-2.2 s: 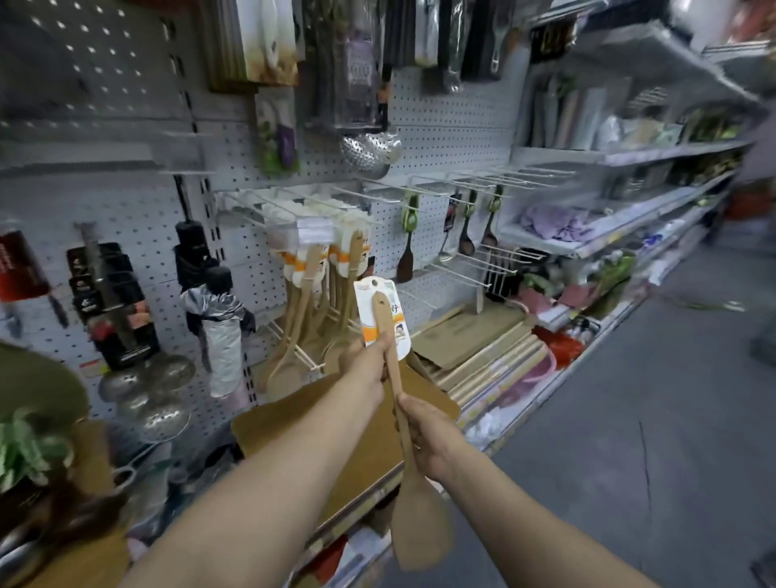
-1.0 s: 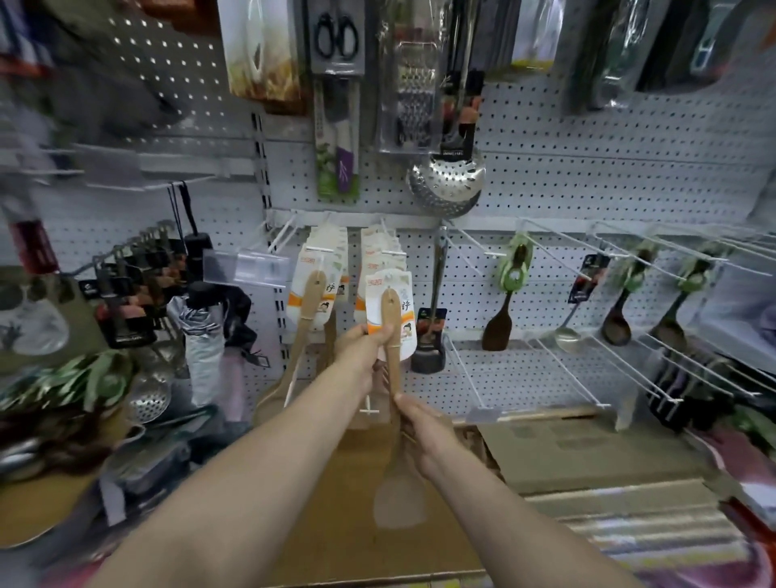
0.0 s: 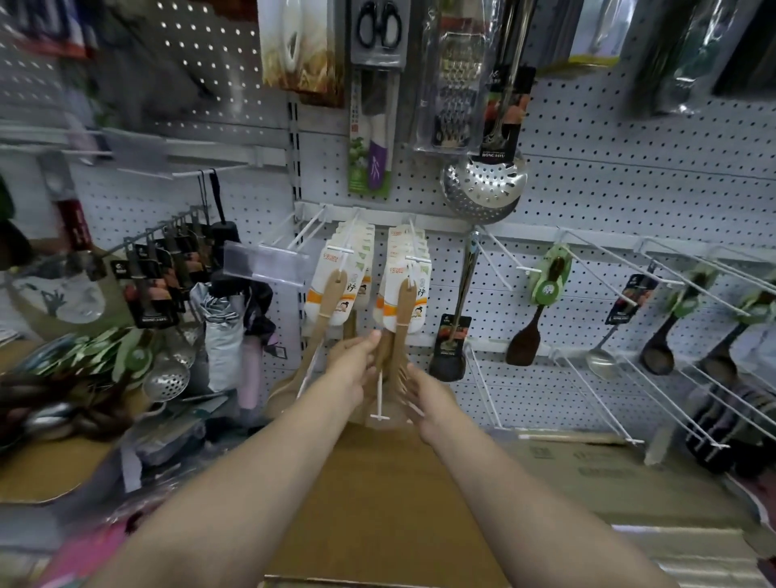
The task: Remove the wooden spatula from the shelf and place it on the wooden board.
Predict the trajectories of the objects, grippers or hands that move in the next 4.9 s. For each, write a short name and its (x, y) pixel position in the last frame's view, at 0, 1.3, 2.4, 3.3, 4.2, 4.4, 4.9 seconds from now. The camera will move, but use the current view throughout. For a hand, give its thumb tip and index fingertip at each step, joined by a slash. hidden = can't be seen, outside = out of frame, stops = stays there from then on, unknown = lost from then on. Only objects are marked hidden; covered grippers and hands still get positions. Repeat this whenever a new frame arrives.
left hand: (382, 337)/(378, 343) outside outside outside outside outside (39, 442)/(38, 444)
right hand: (403, 367)/(396, 373) outside outside outside outside outside outside

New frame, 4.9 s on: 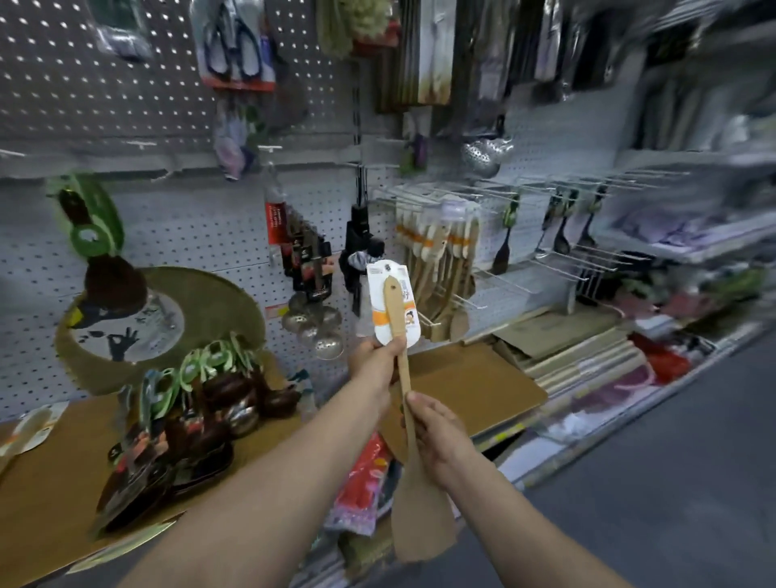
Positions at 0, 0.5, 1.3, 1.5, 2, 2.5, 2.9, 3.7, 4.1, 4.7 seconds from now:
wooden spatula with white and orange label: (407, 410) (477, 339) (473, 301) (469, 299) (467, 295) (455, 290) (445, 281) (437, 282) stops
left hand: (403, 339)/(398, 344) (472, 282)/(468, 285) (467, 257)/(463, 259) (464, 259)/(461, 260) (463, 259)/(460, 256) (450, 255)/(447, 253) (441, 252)/(438, 250) (379, 312)/(377, 319) (251, 407)/(253, 408) outside
right hand: (404, 400)/(402, 404) (477, 335)/(473, 336) (469, 305)/(467, 305) (464, 307)/(462, 307) (464, 307)/(460, 307) (453, 299)/(450, 299) (444, 288)/(440, 292) (400, 321)/(395, 326) (275, 399)/(272, 407) (24, 466)/(47, 470)

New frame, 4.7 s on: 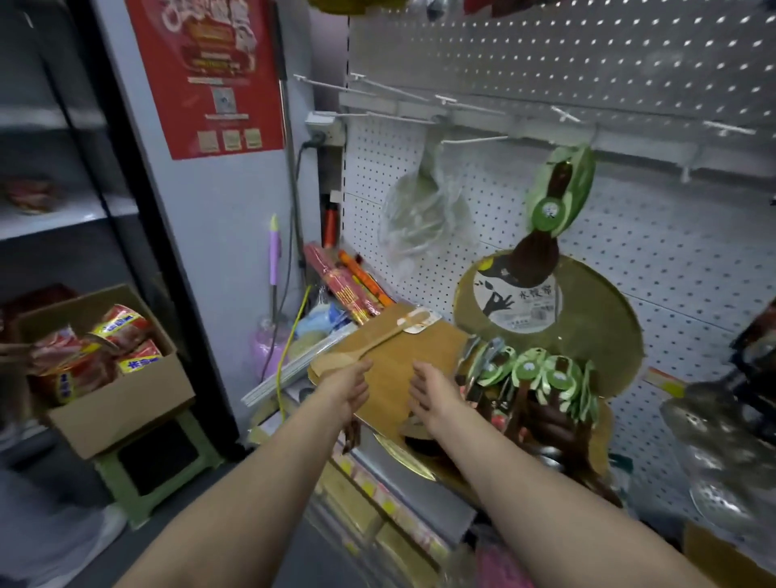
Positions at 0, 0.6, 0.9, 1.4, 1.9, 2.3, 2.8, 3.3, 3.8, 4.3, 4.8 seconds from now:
wooden spatula with white and orange label: (371, 346) (371, 346) (370, 346) (376, 343) (365, 349) (356, 359) (369, 408) outside outside hidden hidden
left hand: (375, 362)/(370, 367) (378, 317)/(374, 323) (392, 308)/(387, 315) (397, 312)/(396, 326) (394, 308)/(394, 322) (390, 317)/(390, 323) (411, 345)/(410, 348) outside outside unknown
right hand: (408, 364)/(413, 371) (387, 333)/(389, 344) (376, 327)/(369, 332) (380, 333)/(373, 331) (376, 334)/(368, 335) (360, 339)/(354, 343) (377, 388)/(373, 394) outside outside unknown

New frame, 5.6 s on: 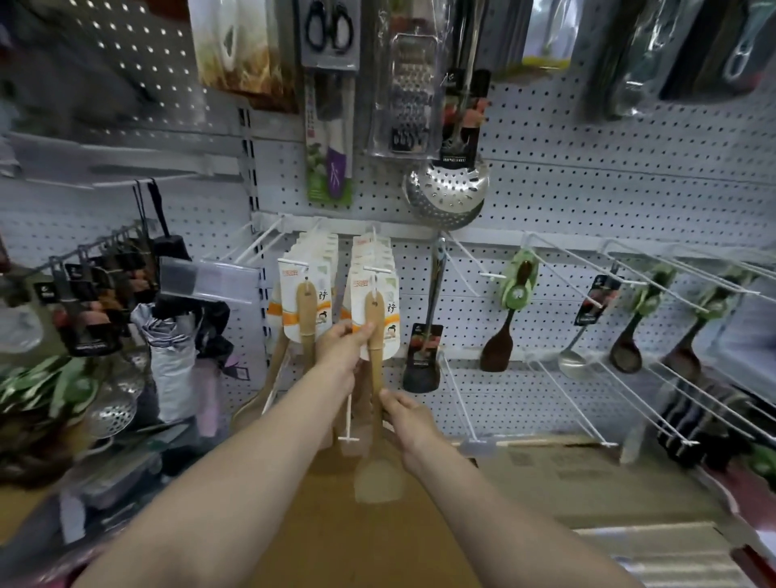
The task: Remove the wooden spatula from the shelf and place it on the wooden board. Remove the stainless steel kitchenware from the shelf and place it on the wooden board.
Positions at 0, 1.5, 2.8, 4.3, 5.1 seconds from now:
wooden spatula with white and orange label: (377, 388) (368, 371) stops
left hand: (373, 325)/(372, 328) outside outside outside outside
right hand: (382, 394)/(374, 395) outside outside outside outside

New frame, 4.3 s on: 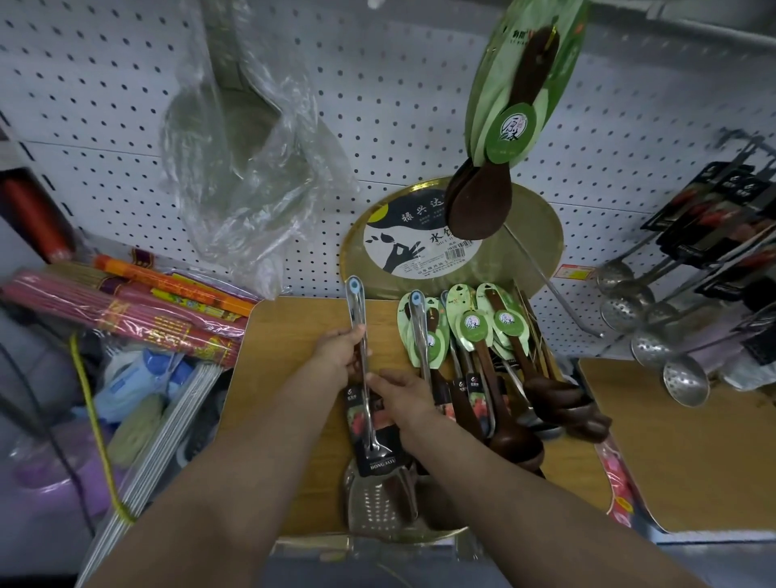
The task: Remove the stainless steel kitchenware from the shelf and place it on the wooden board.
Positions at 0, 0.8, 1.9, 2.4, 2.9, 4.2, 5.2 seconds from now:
steel turner with black label: (367, 412) outside outside outside outside outside outside
left hand: (367, 326)/(361, 332) (553, 435)/(527, 430) outside outside outside outside outside
right hand: (362, 378)/(373, 374) (549, 533)/(548, 538) outside outside outside outside outside

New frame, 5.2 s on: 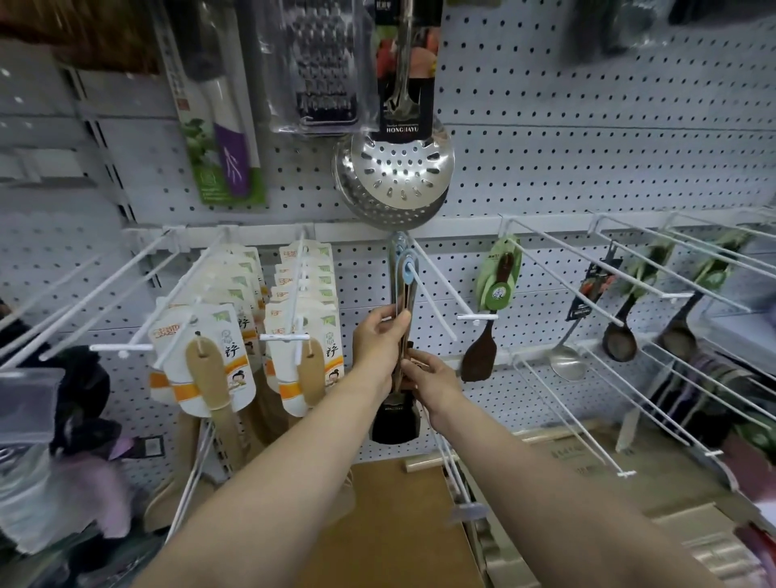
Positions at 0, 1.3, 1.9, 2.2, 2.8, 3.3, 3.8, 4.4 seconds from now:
steel turner with black label: (399, 354) (418, 484) hidden hidden hidden hidden hidden hidden
left hand: (405, 315)/(403, 309) outside unknown
right hand: (403, 365)/(404, 356) outside outside outside outside outside outside outside

